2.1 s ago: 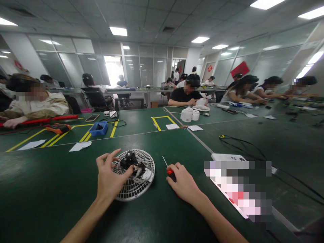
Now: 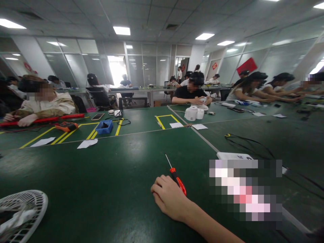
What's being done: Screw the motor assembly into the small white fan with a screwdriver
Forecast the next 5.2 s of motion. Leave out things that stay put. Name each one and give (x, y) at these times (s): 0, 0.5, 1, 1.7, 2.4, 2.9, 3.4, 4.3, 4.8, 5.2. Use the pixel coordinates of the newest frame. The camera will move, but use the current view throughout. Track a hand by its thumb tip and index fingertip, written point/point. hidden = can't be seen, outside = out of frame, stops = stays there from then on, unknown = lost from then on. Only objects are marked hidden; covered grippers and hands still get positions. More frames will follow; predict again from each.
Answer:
small white fan grille with motor assembly: hidden hidden (7, 221) (7, 221) (7, 221) (51, 203) (79, 192) (139, 176) stops
right hand: (155, 193)/(153, 195) (154, 194)/(152, 195) (155, 193)/(153, 195) (162, 181)/(159, 184) (158, 188)/(155, 186) (157, 191)/(147, 183) (157, 191)/(147, 182) (162, 186)/(162, 189) (164, 186)/(165, 190) (165, 186)/(167, 188)

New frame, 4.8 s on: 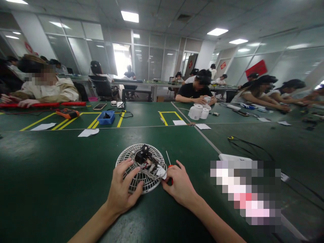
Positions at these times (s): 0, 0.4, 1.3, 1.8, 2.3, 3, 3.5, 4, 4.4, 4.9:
red and black screwdriver: (171, 167) (171, 167) (171, 167) (171, 167) (171, 167) (171, 167) (171, 167) (175, 167) (177, 161) (169, 175)
left hand: (138, 180)/(139, 169) (137, 180)/(137, 170) (141, 181)/(142, 171) (144, 191)/(150, 189) (145, 193)/(150, 191) (143, 190)/(147, 191) (144, 185)/(143, 188) (143, 186)/(140, 190) (139, 181)/(140, 182) (134, 178)/(138, 177)
right hand: (164, 182)/(166, 185) (166, 182)/(168, 185) (170, 172)/(174, 178) (156, 194)/(154, 190) (154, 196)/(152, 191) (154, 196)/(160, 194) (164, 187)/(166, 189) (172, 179)/(173, 168) (184, 166)/(182, 162) (172, 172)/(173, 173)

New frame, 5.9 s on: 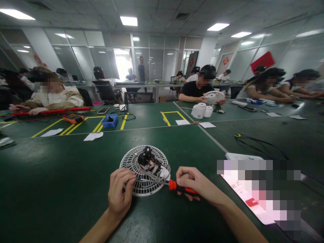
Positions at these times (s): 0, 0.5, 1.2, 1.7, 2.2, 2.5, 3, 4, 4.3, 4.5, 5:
red and black screwdriver: (173, 185) (173, 186) (176, 189) (191, 174) (189, 174) (190, 174) (187, 176) stops
left hand: (131, 178)/(135, 177) (131, 181)/(136, 179) (135, 185)/(140, 182) (138, 178)/(130, 163) (143, 176)/(132, 158) (145, 177)/(133, 158) (145, 177)/(135, 159) stops
right hand: (175, 181)/(178, 182) (174, 184)/(179, 184) (178, 197)/(179, 188) (190, 171)/(191, 177) (188, 173)/(190, 178) (188, 172)/(190, 177) (187, 187)/(190, 175) (185, 179)/(186, 181) (184, 183)/(185, 180) (185, 184)/(190, 177) (184, 185)/(190, 178)

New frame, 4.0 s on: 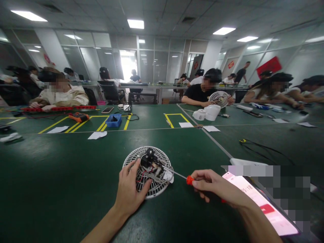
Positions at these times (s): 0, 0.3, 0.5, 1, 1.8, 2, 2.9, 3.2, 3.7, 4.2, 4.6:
left hand: (148, 179)/(139, 160) (148, 178)/(140, 160) (148, 179)/(140, 160) (147, 181)/(140, 161) (148, 183)/(139, 161) (147, 183)/(140, 162) (146, 183)/(140, 162) (145, 182)/(131, 159) (147, 184)/(133, 159) stops
right hand: (189, 183)/(189, 185) (188, 188)/(189, 184) (189, 189)/(194, 182) (188, 189)/(194, 182) (187, 190)/(195, 182) (187, 183)/(193, 185) (187, 177)/(190, 185) (188, 192)/(193, 185) (191, 192)/(192, 181) (189, 183)/(190, 183) (189, 178)/(191, 186)

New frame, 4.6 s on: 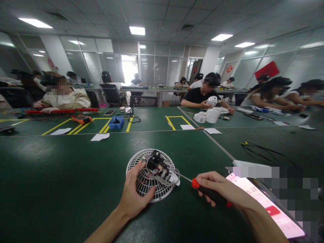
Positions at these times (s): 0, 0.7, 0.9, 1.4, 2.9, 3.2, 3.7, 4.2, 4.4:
left hand: (151, 185)/(139, 161) (146, 181)/(140, 161) (146, 181)/(139, 160) (146, 180)/(139, 160) (154, 182)/(146, 164) (151, 181)/(144, 164) (147, 179)/(140, 165) (146, 179)/(138, 163) (146, 179)/(136, 160)
right hand: (193, 179)/(195, 187) (196, 195)/(195, 183) (194, 193)/(198, 185) (194, 182)/(194, 191) (199, 185)/(192, 181) (199, 185)/(190, 188) (194, 174)/(194, 192) (193, 176)/(187, 190) (193, 176)/(186, 190)

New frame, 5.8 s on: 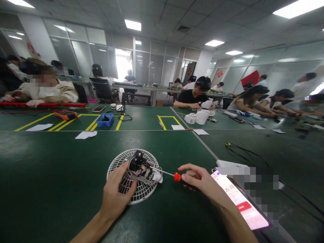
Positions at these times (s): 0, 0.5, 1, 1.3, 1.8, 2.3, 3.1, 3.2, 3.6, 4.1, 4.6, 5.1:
right hand: (179, 175)/(177, 172) (179, 175)/(174, 170) (181, 174)/(174, 171) (180, 173)/(174, 173) (182, 176)/(177, 171) (182, 179)/(181, 173) (180, 172)/(175, 168) (180, 172)/(176, 168) (178, 181)/(181, 165) (178, 170)/(177, 174) (178, 168)/(177, 175) (178, 176)/(184, 171)

